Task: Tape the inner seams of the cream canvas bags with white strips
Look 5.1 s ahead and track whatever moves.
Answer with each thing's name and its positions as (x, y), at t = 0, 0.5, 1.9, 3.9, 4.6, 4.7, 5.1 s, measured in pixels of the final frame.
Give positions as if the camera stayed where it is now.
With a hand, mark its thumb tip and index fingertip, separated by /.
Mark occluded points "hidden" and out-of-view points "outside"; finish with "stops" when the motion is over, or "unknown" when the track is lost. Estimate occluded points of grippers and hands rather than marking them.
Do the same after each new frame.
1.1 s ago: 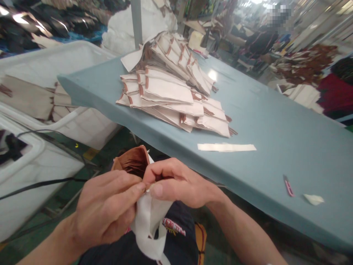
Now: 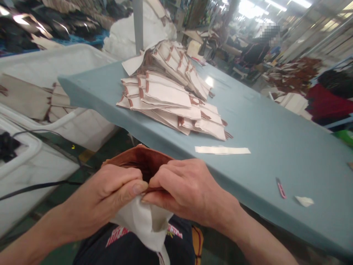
cream canvas bag with brown lining: (141, 195) (144, 198) (106, 192) hidden hidden hidden hidden
white tape strip: (145, 225) (135, 233) hidden hidden hidden hidden hidden
cream canvas bag with brown lining: (210, 129) (210, 129) (210, 129) (219, 121) (172, 84) (164, 74) (186, 39)
left hand: (145, 178)/(128, 207) (145, 189)/(125, 206) (147, 200)/(124, 218) unknown
right hand: (132, 199)/(156, 200) (133, 224)/(153, 199) unknown

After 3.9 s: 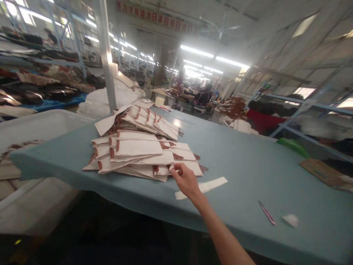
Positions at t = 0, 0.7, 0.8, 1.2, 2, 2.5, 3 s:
cream canvas bag with brown lining: (189, 167) (145, 142) (137, 136) (149, 119) outside outside outside
right hand: (172, 170)/(171, 169) (132, 147)/(135, 142) (135, 141)/(140, 137) (163, 108)/(162, 115) (147, 257)/(145, 259) outside outside

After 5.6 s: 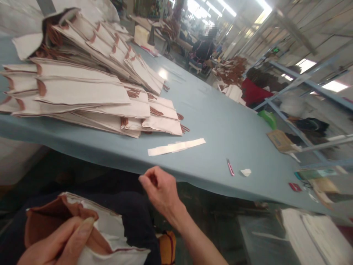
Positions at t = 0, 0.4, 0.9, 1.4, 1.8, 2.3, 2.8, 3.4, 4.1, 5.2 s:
cream canvas bag with brown lining: hidden (100, 227) (113, 221) (113, 221) (133, 203) (140, 199) (144, 197) (145, 198) (141, 202) (137, 202)
white tape strip: (177, 146) (177, 146) (177, 146) (182, 146) (182, 145) (180, 145) (181, 146) (182, 145) (184, 144) (218, 132)
right hand: (138, 179)/(143, 181) (153, 152)/(155, 154) (153, 152)/(154, 152) (157, 149)/(157, 155) (162, 151)/(162, 155) (164, 150)/(165, 154) (164, 150)/(166, 154) (160, 144)/(165, 151) (174, 140)/(172, 149) (233, 120)/(229, 121)

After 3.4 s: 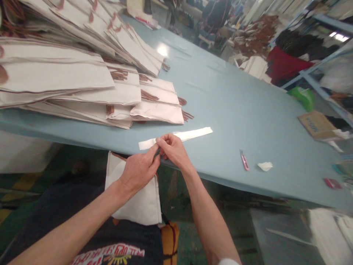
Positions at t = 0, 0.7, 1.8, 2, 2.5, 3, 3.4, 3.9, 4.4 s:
cream canvas bag with brown lining: (137, 195) (133, 200) (127, 200) (125, 201) (110, 218) outside outside outside outside
white tape strip: (181, 136) (184, 137) (230, 117) (254, 115) (137, 150) hidden hidden outside hidden
left hand: (156, 156)/(156, 145) (149, 155)/(152, 144) (150, 155)/(153, 143) (150, 154)/(153, 143) (143, 185)/(141, 198) outside/(139, 232) (31, 237)/(73, 227) (10, 242)/(55, 224) outside
right hand: (151, 136)/(159, 144) (167, 131)/(168, 142) (250, 101)/(245, 103) (273, 97)/(266, 100) (152, 126)/(156, 141) unknown

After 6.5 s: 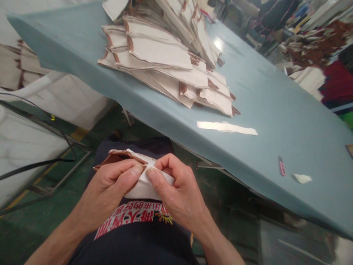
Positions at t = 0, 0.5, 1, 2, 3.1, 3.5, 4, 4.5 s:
cream canvas bag with brown lining: (141, 179) (141, 181) (141, 178) (131, 177) (138, 190) (136, 206) (135, 195) (131, 201)
white tape strip: (160, 175) (158, 174) (158, 170) (146, 177) (154, 189) (151, 219) (142, 218) (139, 227)
left hand: (142, 167)/(144, 186) (143, 167)/(141, 187) (137, 166)/(140, 175) (127, 177)/(137, 184) (129, 167)/(127, 180) (123, 176)/(134, 199) (117, 174)/(128, 188) (129, 177)/(116, 196)
right hand: (146, 170)/(154, 180) (146, 172)/(154, 179) (145, 166)/(154, 173) (136, 172)/(144, 182) (165, 188)/(172, 196) (110, 198)/(127, 169) (122, 180)/(150, 180) (129, 185)/(147, 185)

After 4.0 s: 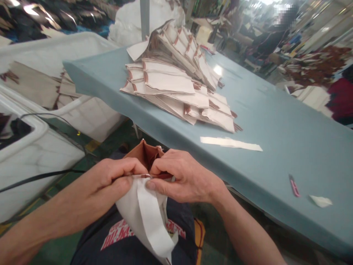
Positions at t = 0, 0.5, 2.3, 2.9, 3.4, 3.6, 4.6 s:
cream canvas bag with brown lining: (146, 199) (143, 203) (150, 208) (145, 209) (148, 209) (147, 210) (155, 204)
white tape strip: (152, 219) (148, 227) (143, 223) (144, 230) (150, 228) (149, 230) (156, 245)
left hand: (133, 180)/(141, 193) (143, 183)/(130, 200) unknown
right hand: (138, 183)/(159, 187) (142, 189)/(156, 191) (147, 197)/(151, 201) (154, 195)/(148, 203) (160, 191)/(149, 199) (158, 194)/(149, 202) (156, 210)/(159, 223)

